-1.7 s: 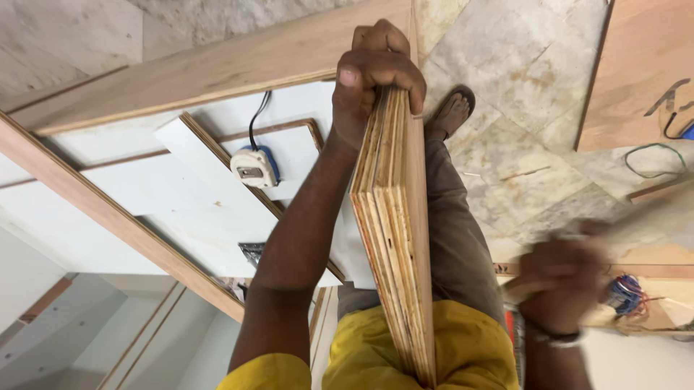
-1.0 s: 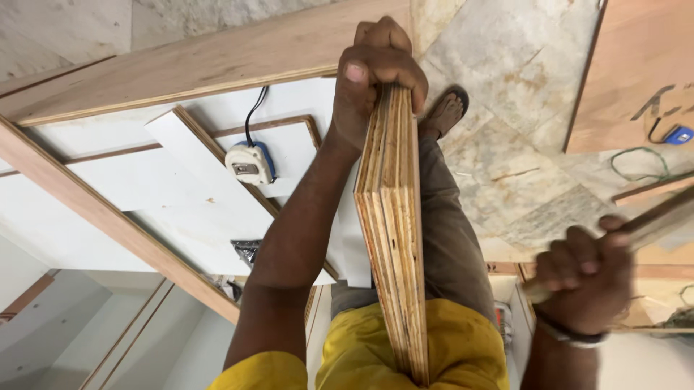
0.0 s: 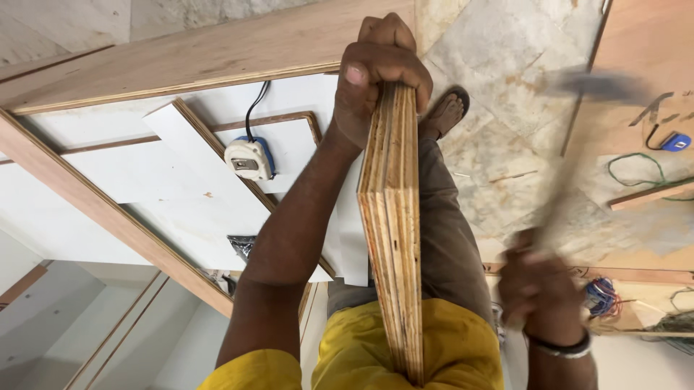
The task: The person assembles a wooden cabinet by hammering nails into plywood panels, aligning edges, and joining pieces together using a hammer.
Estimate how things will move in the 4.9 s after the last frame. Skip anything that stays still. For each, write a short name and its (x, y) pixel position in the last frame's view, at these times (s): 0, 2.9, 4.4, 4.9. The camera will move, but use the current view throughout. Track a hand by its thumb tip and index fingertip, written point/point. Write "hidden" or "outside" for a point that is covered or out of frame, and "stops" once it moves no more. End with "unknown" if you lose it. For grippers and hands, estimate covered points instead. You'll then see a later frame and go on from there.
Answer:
wooden-handled hammer: (566, 179) (513, 142) outside outside
left hand: (354, 70)/(423, 101) (269, 118)/(299, 0) (298, 267)/(294, 256) (278, 249)/(278, 247)
right hand: (536, 252)/(516, 243) (517, 210)/(509, 227) outside outside

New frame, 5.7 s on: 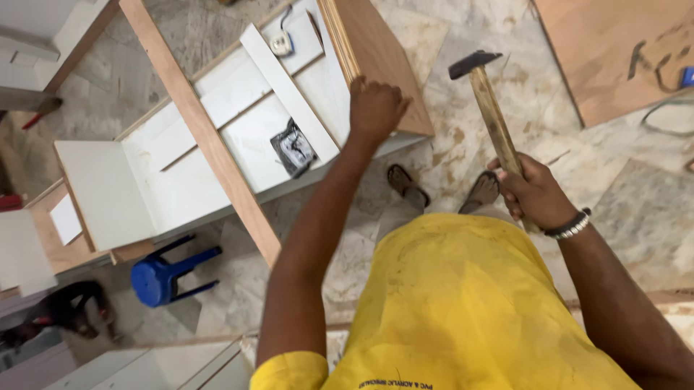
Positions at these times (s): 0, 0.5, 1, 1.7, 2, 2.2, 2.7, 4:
wooden-handled hammer: (493, 125) (487, 156) (477, 145) (472, 134) (453, 135) (449, 138) (487, 142) (437, 181)
left hand: (412, 95)/(398, 102) (407, 86)/(397, 88) (397, 83)/(396, 83) (384, 94)/(380, 90) unknown
right hand: (500, 172)/(492, 166) (494, 193)/(483, 193) (490, 191)/(474, 182) (468, 172)/(458, 159) (456, 177)/(445, 164) (451, 180)/(439, 170) (479, 188)/(471, 176) (417, 223)/(416, 215)

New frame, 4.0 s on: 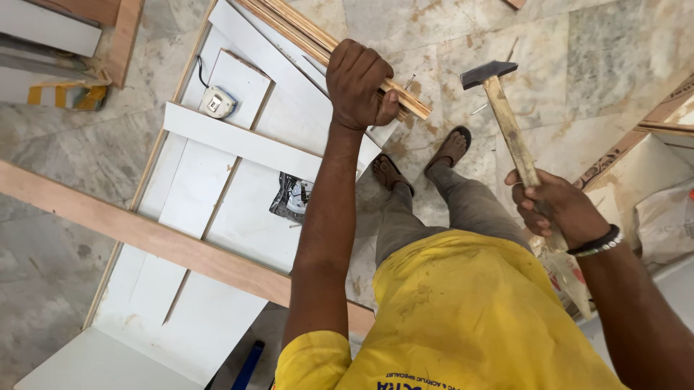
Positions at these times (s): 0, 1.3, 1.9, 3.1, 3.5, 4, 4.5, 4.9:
wooden-handled hammer: (512, 135) outside (478, 91) (532, 85) (539, 93) (554, 114) (535, 87) (537, 47)
left hand: (394, 85)/(381, 77) (364, 67)/(339, 72) (363, 62)/(341, 72) (380, 53)/(323, 72) (373, 53)/(320, 69) (369, 44)/(315, 62) (390, 93)/(362, 53) (400, 99)/(386, 72)
right hand: (527, 190)/(511, 184) (554, 74)/(532, 86) (516, 141)/(503, 137) (541, 139)/(528, 131) (549, 129)/(539, 136) (560, 145)/(542, 144) (544, 126)/(530, 122) (553, 95)/(533, 103)

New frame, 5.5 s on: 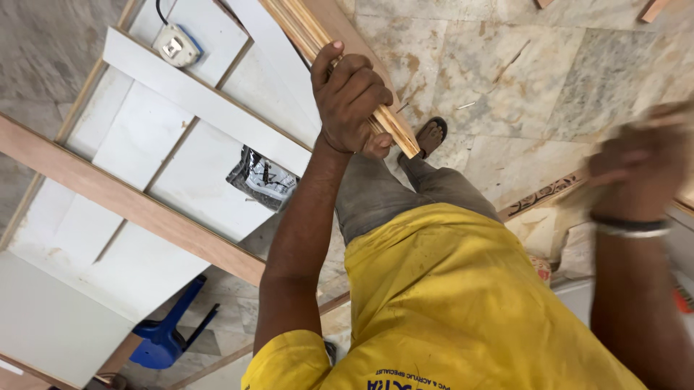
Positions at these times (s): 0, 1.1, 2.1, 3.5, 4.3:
wooden-handled hammer: (667, 119) (516, 144) (502, 101) (451, 156) hidden
left hand: (391, 134)/(385, 101) (391, 137)/(385, 105) (352, 53)/(281, 27) (348, 60)/(285, 30) (346, 59)/(289, 32)
right hand: (600, 147)/(583, 166) (547, 145)/(529, 157) (526, 115)/(537, 127) (475, 177)/(465, 174) (556, 123)/(547, 126)

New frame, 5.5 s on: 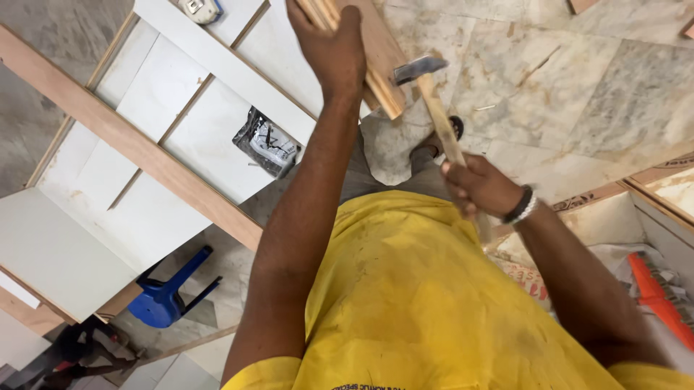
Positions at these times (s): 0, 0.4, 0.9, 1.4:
wooden-handled hammer: (445, 132) (452, 122) (544, 77) (617, 46)
left hand: (350, 5)/outside outside (352, 5)/outside outside
right hand: (542, 109)/(524, 115) (503, 139)/(493, 133) (570, 149)/(549, 133) (584, 112)/(571, 126)

